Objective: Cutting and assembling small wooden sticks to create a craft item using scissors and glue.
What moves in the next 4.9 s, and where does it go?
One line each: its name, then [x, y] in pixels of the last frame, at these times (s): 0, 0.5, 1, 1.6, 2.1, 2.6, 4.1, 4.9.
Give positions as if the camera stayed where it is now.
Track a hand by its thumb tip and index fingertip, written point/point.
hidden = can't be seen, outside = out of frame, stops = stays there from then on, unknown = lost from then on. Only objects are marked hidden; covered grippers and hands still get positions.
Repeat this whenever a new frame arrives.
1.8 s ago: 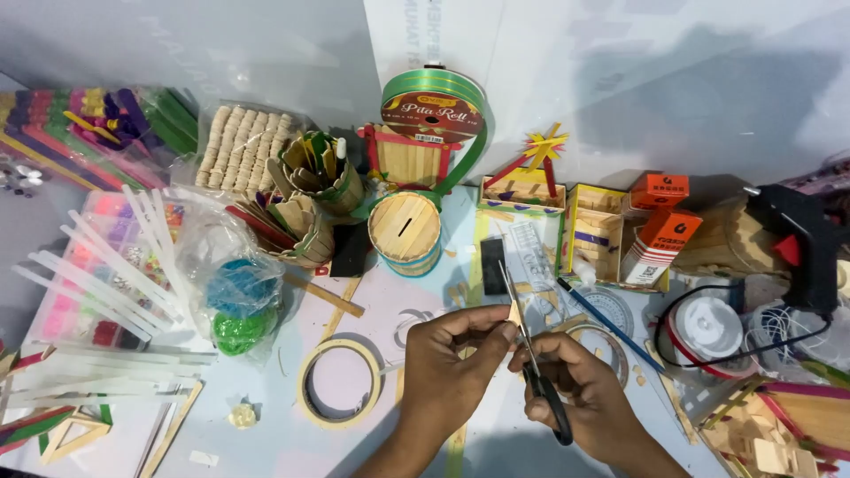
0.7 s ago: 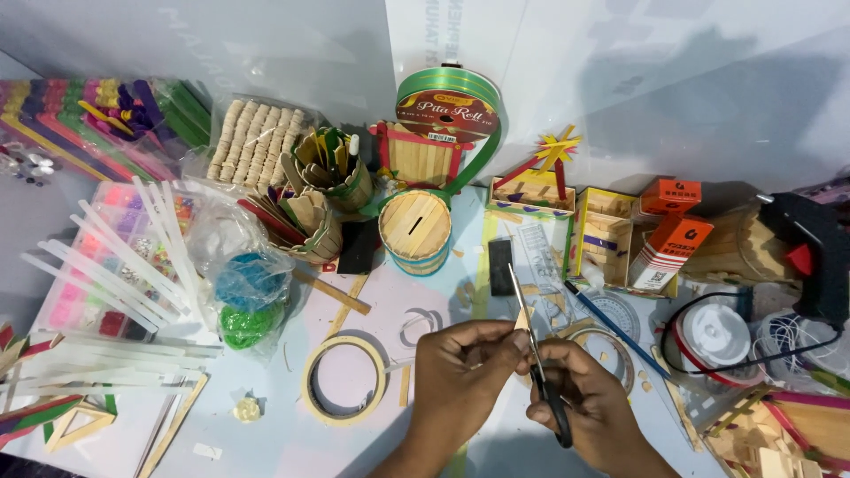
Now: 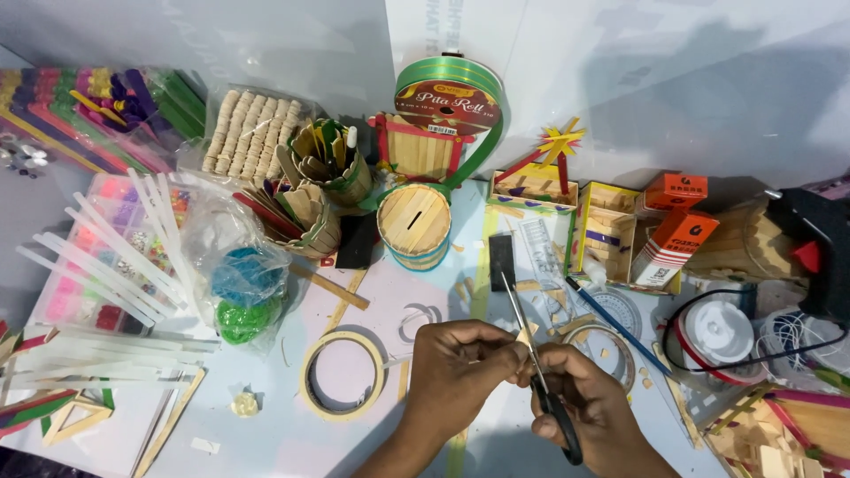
left hand: [525, 347]/[528, 354] [516, 355]/[523, 351] [517, 352]/[527, 358] [513, 360]/[521, 359] [508, 360]/[515, 363] [507, 342]/[511, 342] [514, 357]/[524, 354] [522, 358]/[524, 362]
right hand: [534, 411]/[524, 373] [538, 408]/[524, 382] [534, 415]/[524, 376] [538, 425]/[526, 387] [539, 424]/[525, 394] [515, 418]/[517, 365] [536, 423]/[524, 385] [546, 425]/[535, 388]

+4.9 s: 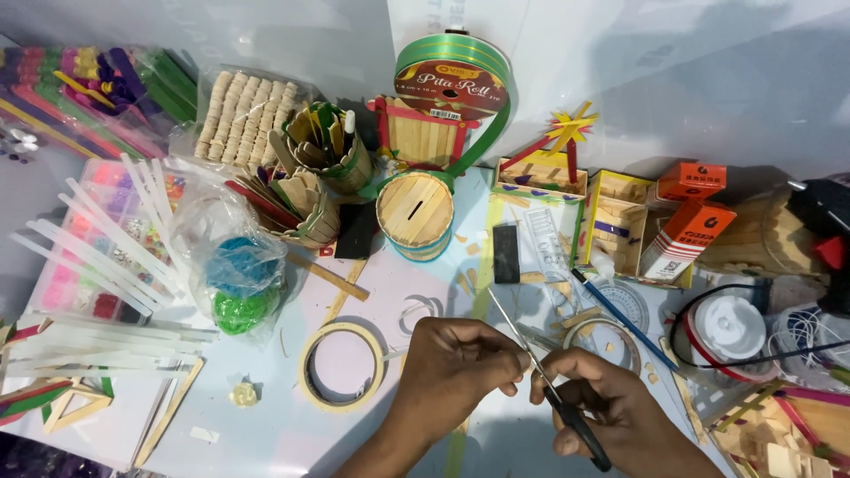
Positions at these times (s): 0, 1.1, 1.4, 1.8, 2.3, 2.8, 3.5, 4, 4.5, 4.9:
black-handled scissors: [550, 388] [552, 326] [553, 387] stops
short wooden stick piece: hidden [449, 300] [479, 327] [515, 297] [518, 294] [493, 321] [486, 328] [482, 326] stops
longer wooden stick piece: hidden [442, 359] [442, 359] [442, 359] [443, 358] [472, 338] [479, 338] [476, 335] stops
left hand: [526, 358]/[527, 362] [432, 307]/[451, 299] [475, 323]/[486, 342] [439, 378]/[429, 370] [424, 373]/[421, 375] [471, 353]/[471, 341] [479, 352]/[480, 340] [474, 350]/[474, 338] stops
right hand: [549, 425]/[538, 385] [551, 341]/[551, 325] [490, 343]/[476, 328] [522, 305]/[516, 286] [526, 303]/[523, 288] [504, 324]/[500, 318] [494, 331]/[489, 323] [498, 328]/[486, 318] [493, 331]/[482, 320] [488, 329]/[481, 319]

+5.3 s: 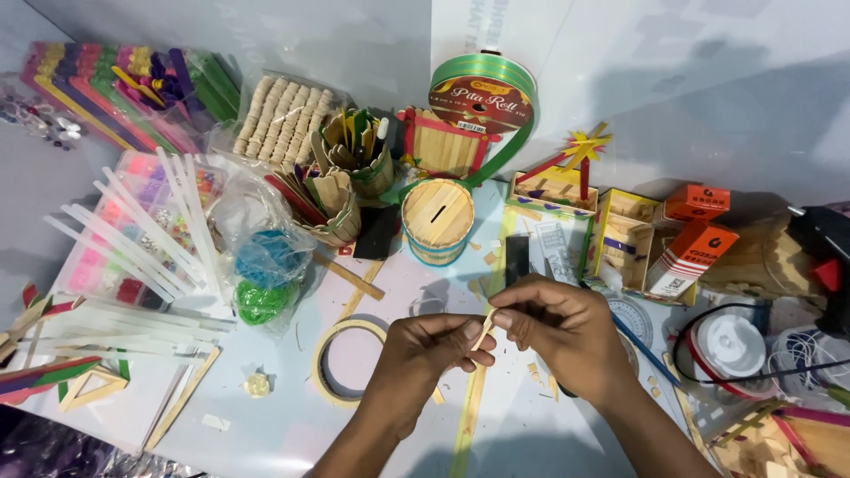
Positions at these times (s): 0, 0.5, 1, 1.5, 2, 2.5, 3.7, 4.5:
short wooden stick piece: [489, 321] [489, 320] [489, 319] [494, 330] [494, 333] [500, 332] [500, 330] [506, 334]
left hand: [479, 326]/[493, 326] [476, 323]/[490, 328] [476, 323]/[490, 330] [481, 331]/[492, 335] [484, 333]/[493, 342] [489, 346]/[493, 342] [488, 339]/[495, 342] [496, 344]/[502, 332]
right hand: [498, 318]/[492, 306] [498, 316]/[495, 306] [500, 320]/[489, 307] [509, 334]/[492, 315] [510, 335]/[496, 321] [519, 330]/[498, 315] [510, 332]/[496, 319] [514, 336]/[508, 329]

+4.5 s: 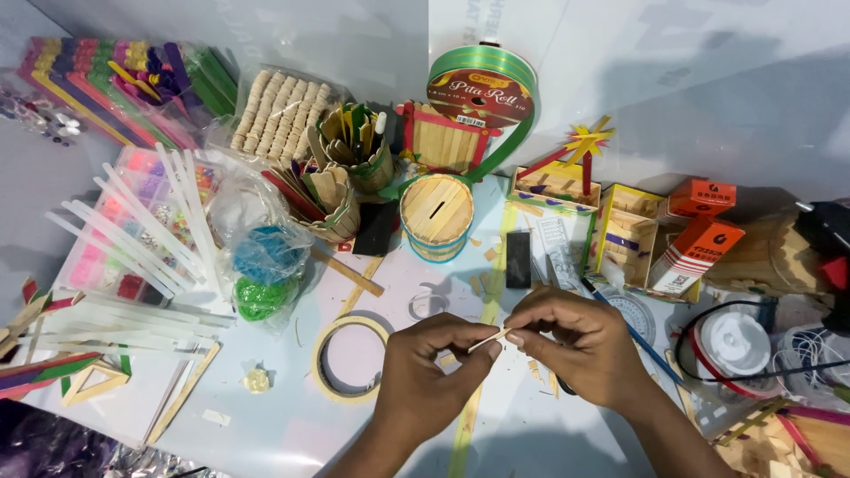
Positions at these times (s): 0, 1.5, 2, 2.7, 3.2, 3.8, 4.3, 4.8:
short wooden stick piece: [505, 333] [513, 302] [499, 306] [470, 315] [479, 315] [489, 315] [488, 318] [488, 325]
longer wooden stick piece: [485, 341] [461, 353] [455, 321] [460, 299] [473, 312] [481, 321] [481, 322] [481, 329]
left hand: [495, 344]/[501, 331] [448, 358]/[442, 364] [442, 332]/[440, 333] [451, 311]/[453, 309] [461, 323]/[463, 317] [475, 328]/[475, 328] [478, 330]/[476, 328] [479, 334]/[477, 332]
right hand: [513, 336]/[507, 328] [532, 306]/[527, 300] [520, 310]/[516, 310] [516, 313]/[521, 314] [516, 316]/[513, 316] [501, 316]/[496, 313] [498, 318]/[494, 314] [498, 327]/[490, 324]

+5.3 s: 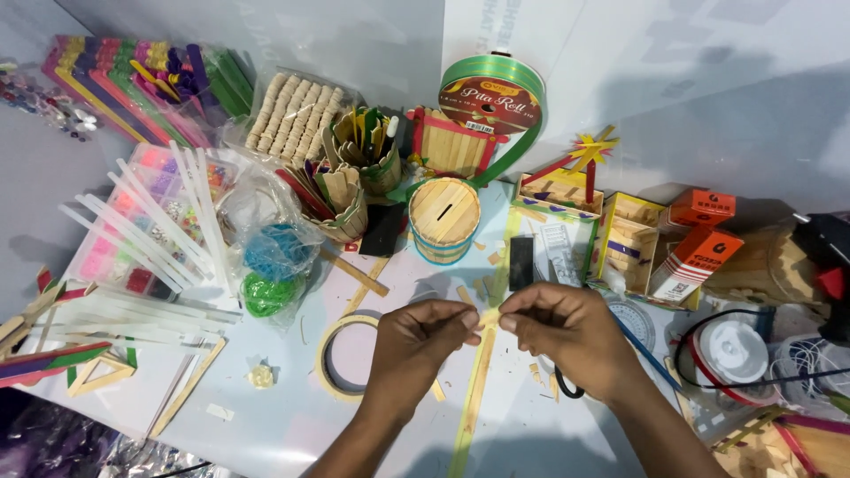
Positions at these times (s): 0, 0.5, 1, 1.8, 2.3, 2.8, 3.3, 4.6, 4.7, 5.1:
longer wooden stick piece: [485, 320] [484, 311] [485, 308] [488, 298] [499, 298] [503, 299] [506, 298] [524, 310] [524, 309] [520, 305]
left hand: [476, 317]/[478, 312] [489, 327]/[482, 317] [489, 323]/[483, 312] [488, 314]/[492, 313] [494, 314]/[498, 314] [497, 325]/[498, 307] [496, 321]/[495, 307] [520, 343]/[511, 325] [520, 340]/[511, 324] [512, 334]/[507, 320]
right hand: [505, 322]/[501, 318] [505, 324]/[508, 319] [503, 327]/[501, 324] [508, 316]/[500, 321] [502, 321]/[502, 314] [505, 321]/[505, 314] [509, 314]/[507, 314] [526, 313]/[523, 321] [525, 310]/[522, 316] [521, 308]/[514, 308]

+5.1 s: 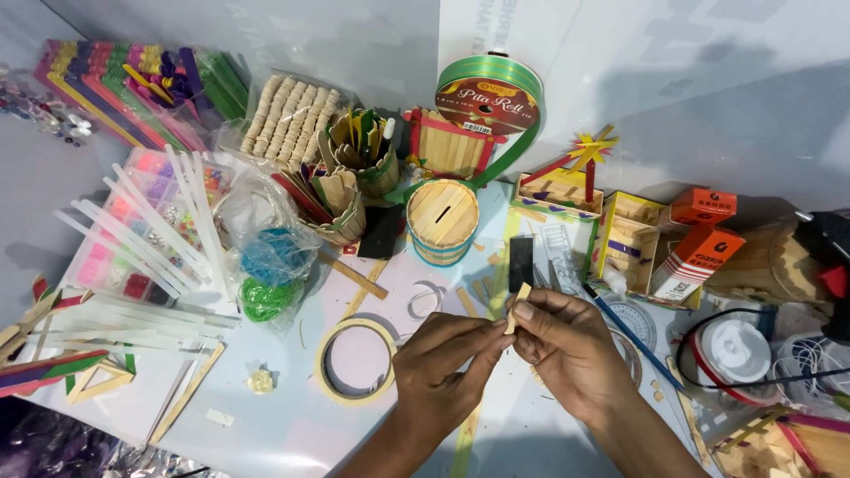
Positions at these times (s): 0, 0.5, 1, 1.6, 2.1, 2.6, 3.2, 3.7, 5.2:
black-handled scissors: [554, 276] [554, 276] [554, 276] [554, 276] [554, 276] [554, 276] [581, 332] [563, 363] [523, 351]
longer wooden stick piece: [518, 308] [518, 307] [514, 306] [512, 309] [508, 307] [484, 290] [492, 290] [507, 295] [521, 301]
left hand: [510, 339]/[505, 325] [512, 341]/[504, 327] [502, 331]/[510, 337] [498, 334]/[501, 346] [496, 331]/[496, 343] [474, 314]/[480, 324] [480, 316]/[487, 325] [497, 321]/[502, 331] [511, 325]/[515, 339]
right hand: [519, 311]/[513, 311] [518, 309]/[514, 307] [513, 313]/[511, 317] [513, 318]/[509, 315] [511, 317]/[509, 311] [612, 365]/[608, 347] [582, 375]/[597, 334] [564, 382]/[560, 348] [525, 391]/[521, 351]

